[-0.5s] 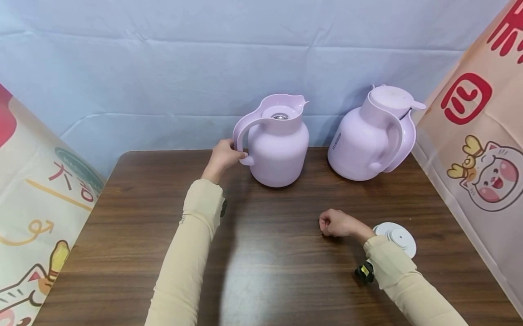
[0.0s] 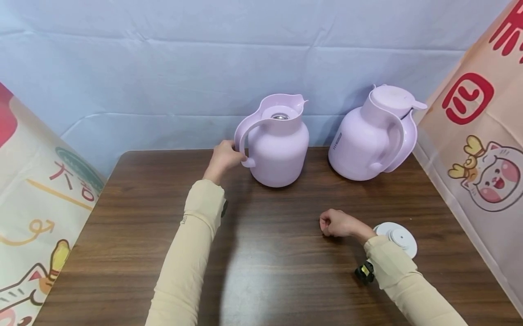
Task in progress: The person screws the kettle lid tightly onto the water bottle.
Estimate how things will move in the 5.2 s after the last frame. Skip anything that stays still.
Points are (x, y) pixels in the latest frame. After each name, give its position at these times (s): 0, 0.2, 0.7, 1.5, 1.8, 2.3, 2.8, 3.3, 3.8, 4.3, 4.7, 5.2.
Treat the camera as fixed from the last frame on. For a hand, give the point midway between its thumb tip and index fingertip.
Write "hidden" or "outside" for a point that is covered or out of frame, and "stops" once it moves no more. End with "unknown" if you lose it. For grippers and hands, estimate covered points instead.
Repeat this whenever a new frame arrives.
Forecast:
lilac thermos jug: (277, 147) (276, 146) (276, 147) (276, 149) (274, 150) (274, 151) (273, 155) (274, 159) (275, 165) (275, 169) stops
left hand: (249, 155) (250, 158) (256, 167) (261, 173) (262, 176) (263, 178) (265, 184) (266, 192) (270, 202) (275, 209) (278, 211) (273, 214)
right hand: (332, 231) (332, 231) (332, 231) (332, 231) (330, 231) (323, 222) (311, 196) (306, 182) (307, 181) (306, 181) (306, 182) (308, 186)

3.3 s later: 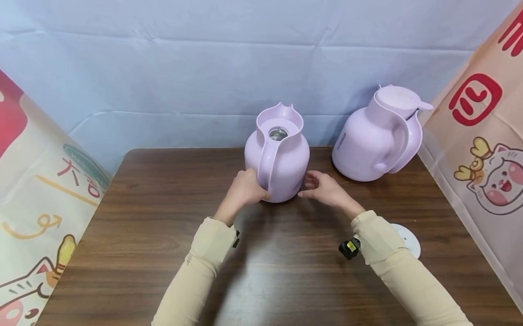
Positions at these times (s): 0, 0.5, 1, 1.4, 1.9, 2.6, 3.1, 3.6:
lilac thermos jug: (278, 158) (279, 164) (279, 169) stops
lilac and white screw lid: (406, 240) (406, 240) (406, 240) (406, 240) (406, 240) (406, 240) (406, 240) (393, 242)
left hand: (269, 191) (273, 201) (278, 208) (281, 211) (276, 213) stops
right hand: (309, 182) (310, 181) (310, 181) (309, 182) (311, 186) (356, 197) (387, 219) (391, 232)

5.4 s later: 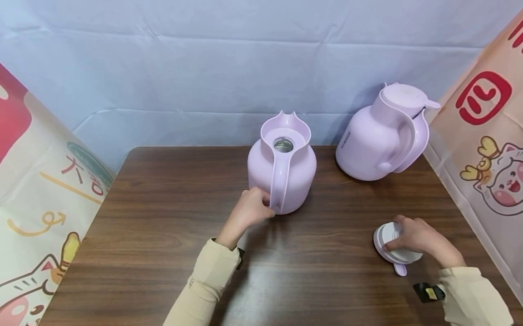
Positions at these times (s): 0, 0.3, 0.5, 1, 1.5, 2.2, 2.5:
lilac and white screw lid: (397, 244) (393, 238) (389, 231) (380, 211) (374, 190) (367, 150) (361, 131)
right hand: (396, 234) (394, 228) (390, 222) (384, 202) (383, 181) (380, 142) (374, 122)

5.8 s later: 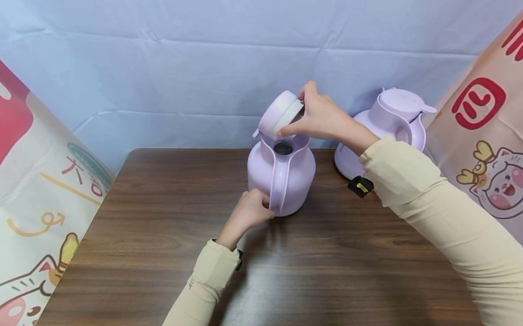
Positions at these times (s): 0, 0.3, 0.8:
right hand: (296, 117) (298, 121) (301, 127)

